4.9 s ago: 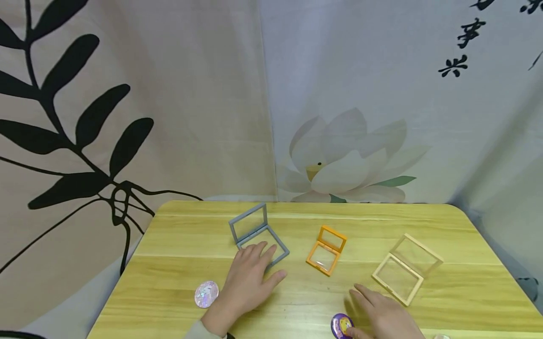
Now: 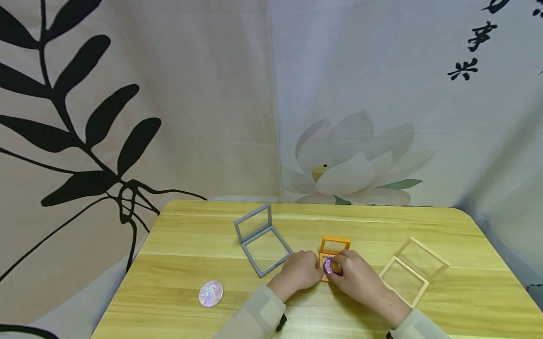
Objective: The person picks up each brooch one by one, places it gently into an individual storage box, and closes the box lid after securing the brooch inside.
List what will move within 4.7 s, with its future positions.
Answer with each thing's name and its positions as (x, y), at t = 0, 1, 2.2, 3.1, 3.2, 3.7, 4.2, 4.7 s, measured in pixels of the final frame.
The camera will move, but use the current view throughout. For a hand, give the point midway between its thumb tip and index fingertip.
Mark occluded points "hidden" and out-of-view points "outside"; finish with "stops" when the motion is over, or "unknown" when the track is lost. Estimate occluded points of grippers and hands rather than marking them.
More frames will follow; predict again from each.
right hand: (326, 271) (343, 240) (343, 251) (342, 270) (341, 272) (340, 275) (340, 277) (341, 280)

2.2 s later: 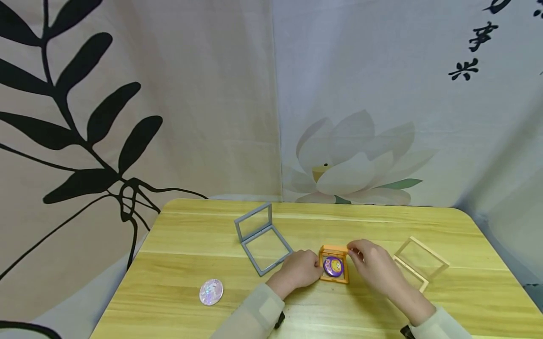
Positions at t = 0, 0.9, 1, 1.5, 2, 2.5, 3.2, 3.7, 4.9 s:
left hand: (312, 271) (311, 274) (309, 275) (314, 273) (315, 276) (316, 277) (315, 277) (316, 278) (246, 263)
right hand: (343, 250) (342, 269) (341, 270) (340, 274) (340, 276) stops

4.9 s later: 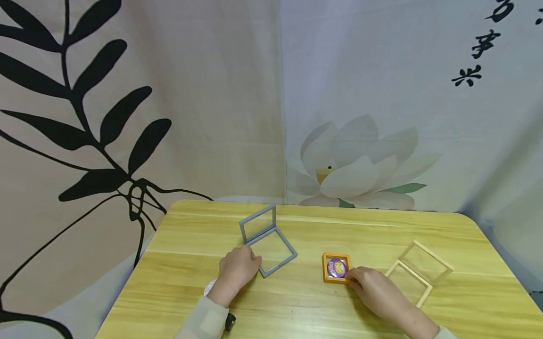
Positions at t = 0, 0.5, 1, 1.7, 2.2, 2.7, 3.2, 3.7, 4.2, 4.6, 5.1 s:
gray framed storage box: (267, 242) (267, 245) (265, 250) (266, 252) stops
pale lilac round brooch: (210, 287) hidden hidden hidden hidden hidden hidden (217, 293) (218, 292) (223, 279) (236, 265)
left hand: (250, 264) (249, 265) (244, 267) (243, 269) (243, 268) (240, 267) (228, 276) (217, 296) (216, 297) (222, 278) (235, 264)
right hand: (343, 282) (343, 281) (323, 272) (289, 273) (285, 274) (285, 277) stops

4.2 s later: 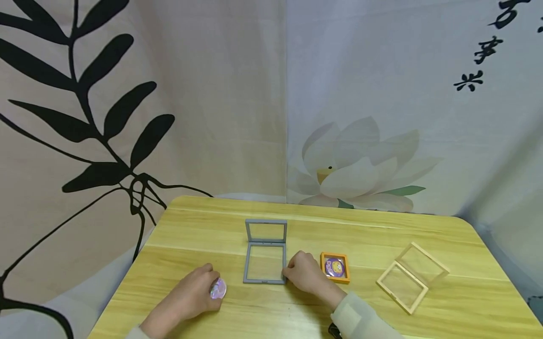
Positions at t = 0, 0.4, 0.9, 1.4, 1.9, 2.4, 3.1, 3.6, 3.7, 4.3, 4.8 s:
pale lilac round brooch: (217, 288) (222, 275) (236, 261) (251, 252) (261, 252) (267, 258) stops
left hand: (215, 293) (221, 274) (234, 260) (250, 253) (259, 254) (265, 258) (265, 262) (265, 260) (264, 256) (250, 220) (247, 218)

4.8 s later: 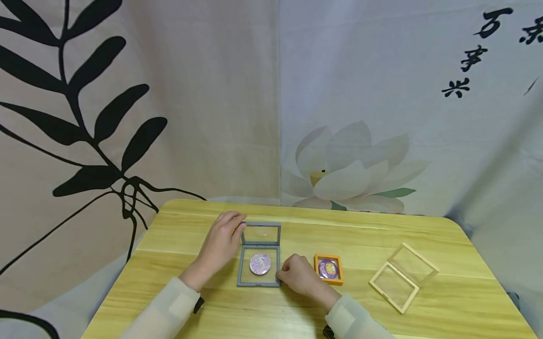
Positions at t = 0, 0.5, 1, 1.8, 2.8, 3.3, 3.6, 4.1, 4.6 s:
left hand: (241, 221) (241, 228) (238, 239) (238, 261) (239, 277) (239, 279) (240, 281) stops

